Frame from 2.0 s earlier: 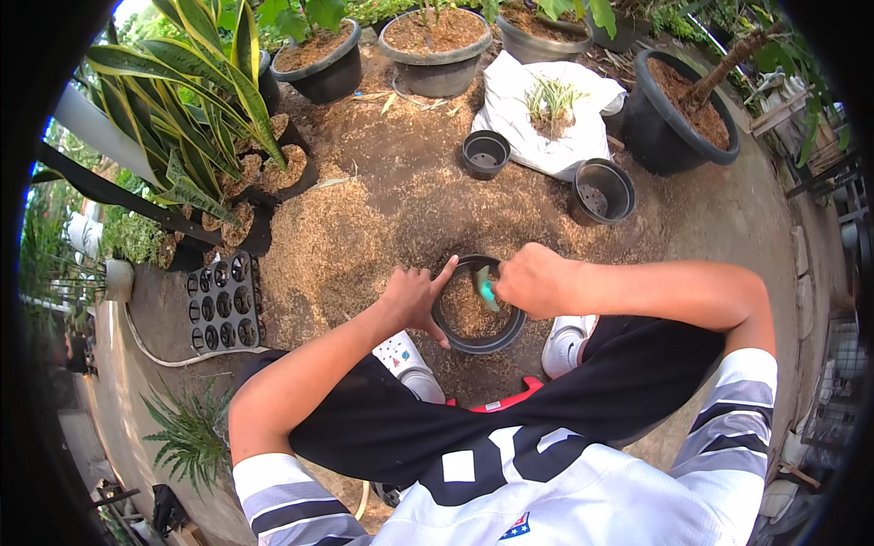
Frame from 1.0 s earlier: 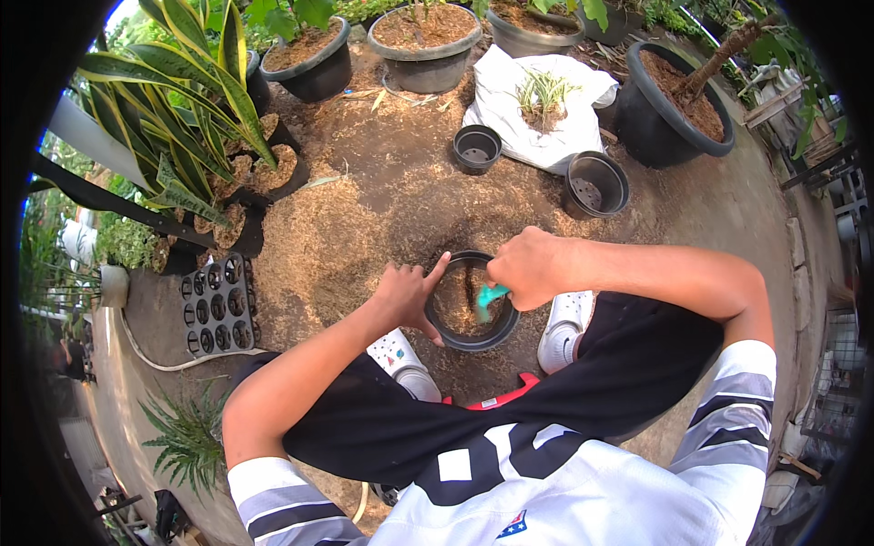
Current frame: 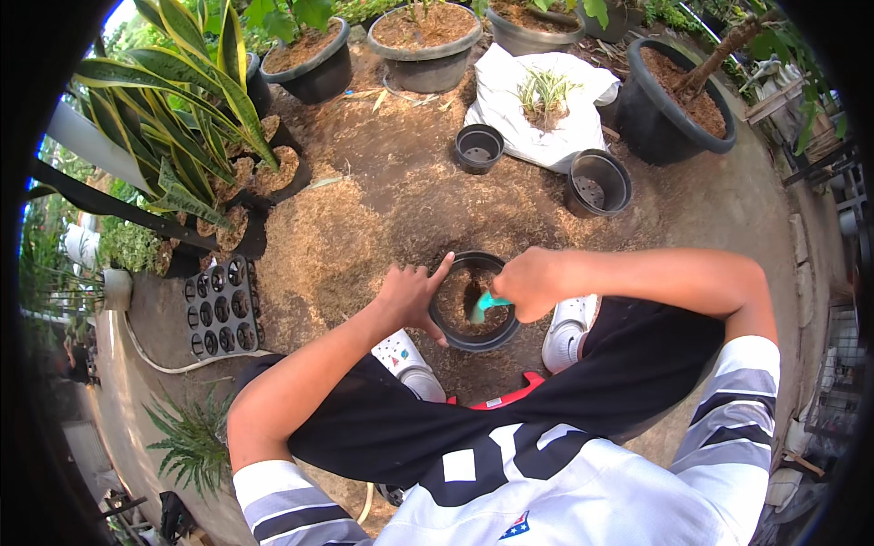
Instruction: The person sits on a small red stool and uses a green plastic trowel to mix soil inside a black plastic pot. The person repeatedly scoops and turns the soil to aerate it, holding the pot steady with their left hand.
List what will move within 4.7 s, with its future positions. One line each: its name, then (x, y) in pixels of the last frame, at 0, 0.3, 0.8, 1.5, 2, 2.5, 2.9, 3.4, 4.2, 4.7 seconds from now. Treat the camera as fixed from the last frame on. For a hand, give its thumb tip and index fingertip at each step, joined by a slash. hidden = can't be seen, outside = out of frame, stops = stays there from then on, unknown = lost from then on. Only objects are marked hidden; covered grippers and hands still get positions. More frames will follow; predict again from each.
green plastic trowel: (486, 302) (479, 285) (488, 282) (483, 292) (495, 295) (493, 292) (492, 289) (495, 304) stops
left hand: (438, 350)/(447, 254) (438, 349)/(448, 252) (485, 340)/(403, 302) (510, 346)/(429, 315) (509, 347)/(427, 314) stops
right hand: (525, 307)/(517, 301) (517, 299)/(519, 289) (526, 291)/(521, 281) (512, 305)/(493, 295) (528, 311)/(509, 300) (504, 302)/(496, 289) (504, 298)/(499, 286) (527, 313)/(502, 314) (522, 302)/(509, 308) (519, 308)/(500, 310)

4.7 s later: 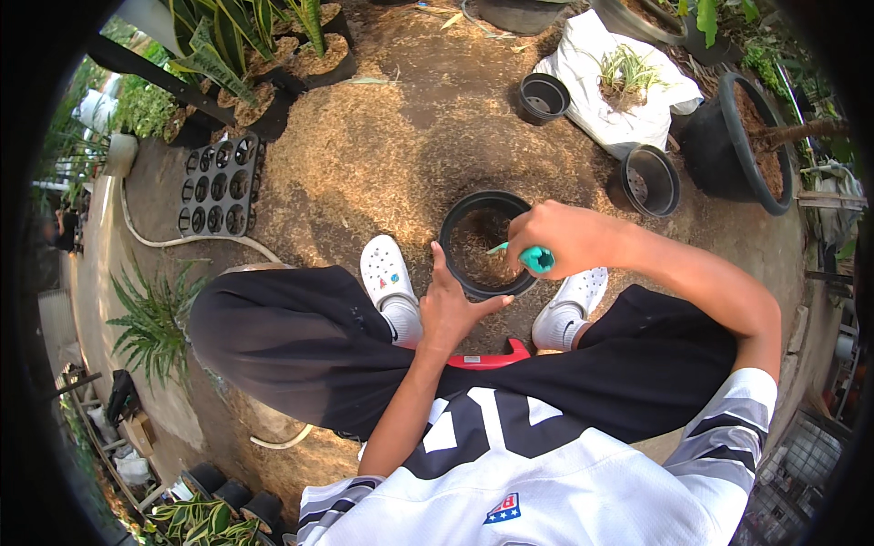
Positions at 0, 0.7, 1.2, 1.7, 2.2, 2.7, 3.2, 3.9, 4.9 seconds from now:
right hand: (539, 271)/(519, 266) (522, 261)/(515, 253) (547, 275)/(522, 272) (545, 281)/(525, 274) (538, 280)/(519, 271) (528, 284)/(523, 269) (539, 284)/(520, 278) (534, 263)/(511, 256) (536, 280)/(519, 272)

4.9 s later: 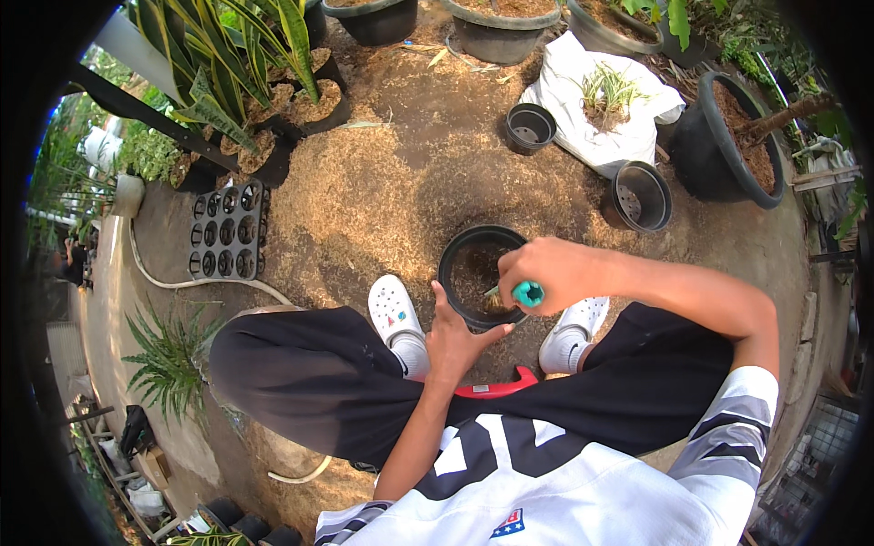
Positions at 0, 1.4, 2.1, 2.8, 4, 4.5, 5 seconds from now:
green plastic trowel: (518, 292) (499, 281) (510, 314) (515, 279) (506, 190) (509, 150) (526, 215)
right hand: (532, 309)/(515, 303) (528, 304)/(510, 297) (520, 327)/(509, 323) (527, 296)/(507, 287) (524, 209)/(521, 210) (535, 181)/(536, 163) (536, 223)/(529, 219)

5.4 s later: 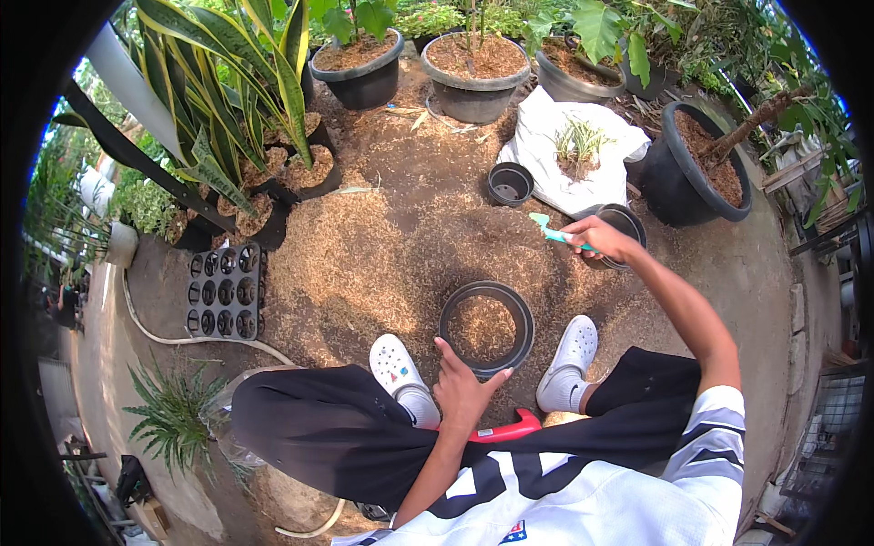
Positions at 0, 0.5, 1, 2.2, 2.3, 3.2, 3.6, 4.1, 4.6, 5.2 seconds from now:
green plastic trowel: (552, 232) (521, 320) (522, 311) (502, 335) (496, 316) stops
left hand: (507, 372)/(433, 339) (506, 373)/(431, 339) (505, 372)/(430, 339) (507, 375)/(429, 340) (507, 373)/(430, 339) (505, 373)/(442, 345) (481, 400)/(472, 321) (448, 372)/(467, 312) (450, 387)/(457, 330) (508, 479)/(541, 414)
right hand: (570, 241)/(557, 238) (555, 313)/(570, 320) (569, 310)/(558, 300) (537, 337)/(533, 327) (535, 330)/(530, 320) (521, 322)/(517, 314) stops

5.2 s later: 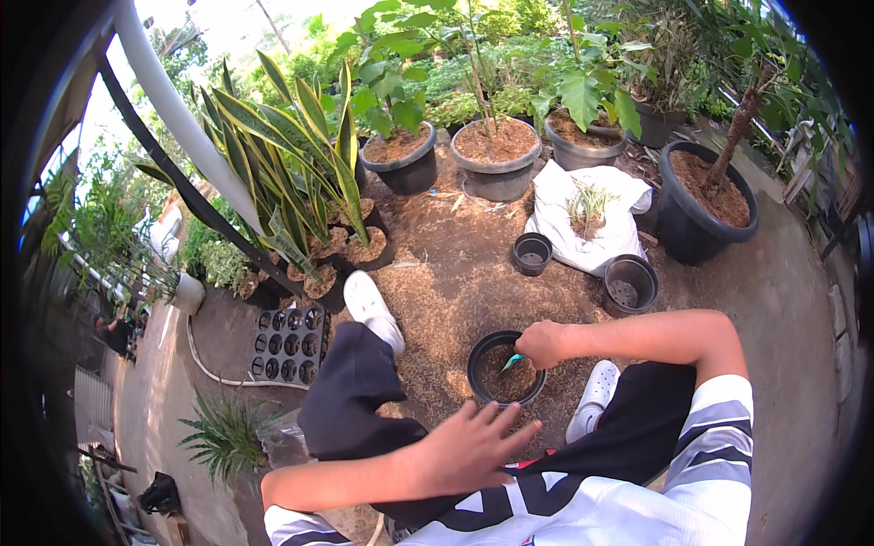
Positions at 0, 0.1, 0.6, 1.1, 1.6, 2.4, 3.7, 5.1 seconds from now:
green plastic trowel: (513, 360) (512, 360) (519, 357) (526, 370) (521, 362) (516, 358) (529, 370) (528, 368)
left hand: (509, 479)/(537, 421) (501, 454)/(517, 395) (467, 391)/(477, 347) (473, 385)/(509, 330) (472, 387)/(518, 333) (466, 385)/(512, 333) (464, 386)/(512, 334) (465, 372)/(508, 325)
right hand: (540, 362)/(534, 355) (537, 362)/(534, 354) (551, 358)/(540, 355) (563, 373)/(550, 364) (559, 364)/(538, 357) (552, 363)/(535, 355) (557, 373)/(554, 367) (544, 367)/(543, 360)

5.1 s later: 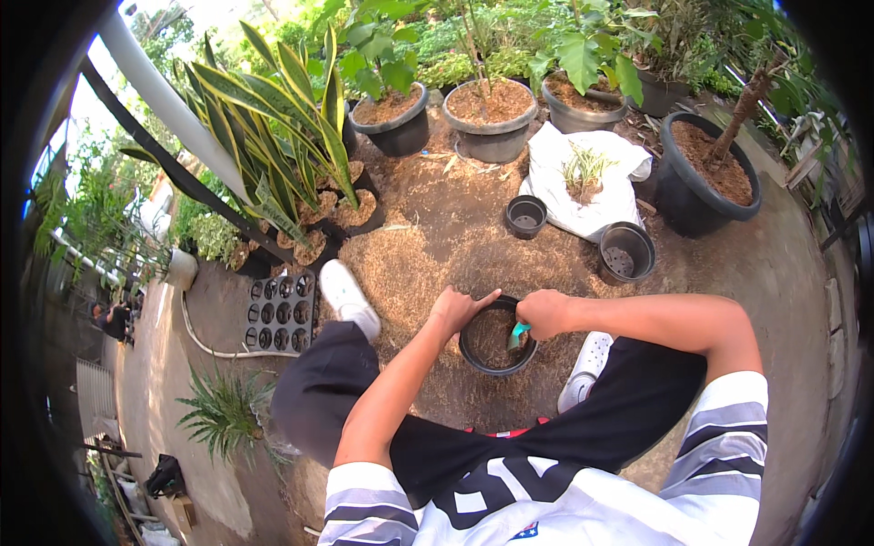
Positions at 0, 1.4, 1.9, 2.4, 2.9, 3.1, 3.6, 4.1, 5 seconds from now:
green plastic trowel: (519, 333) (523, 334) (521, 335) (518, 331) (503, 318) (509, 328) (502, 321) (517, 332) (510, 330)
left hand: (456, 335)/(500, 288) (509, 382)/(465, 328) stops
right hand: (536, 333)/(535, 325) (556, 337)/(541, 329) (555, 338)/(542, 330) (550, 333)/(536, 325) (542, 327)/(527, 320) (543, 332)/(529, 324) (540, 325)/(529, 320) (545, 329)/(532, 323) (539, 333)/(538, 329)

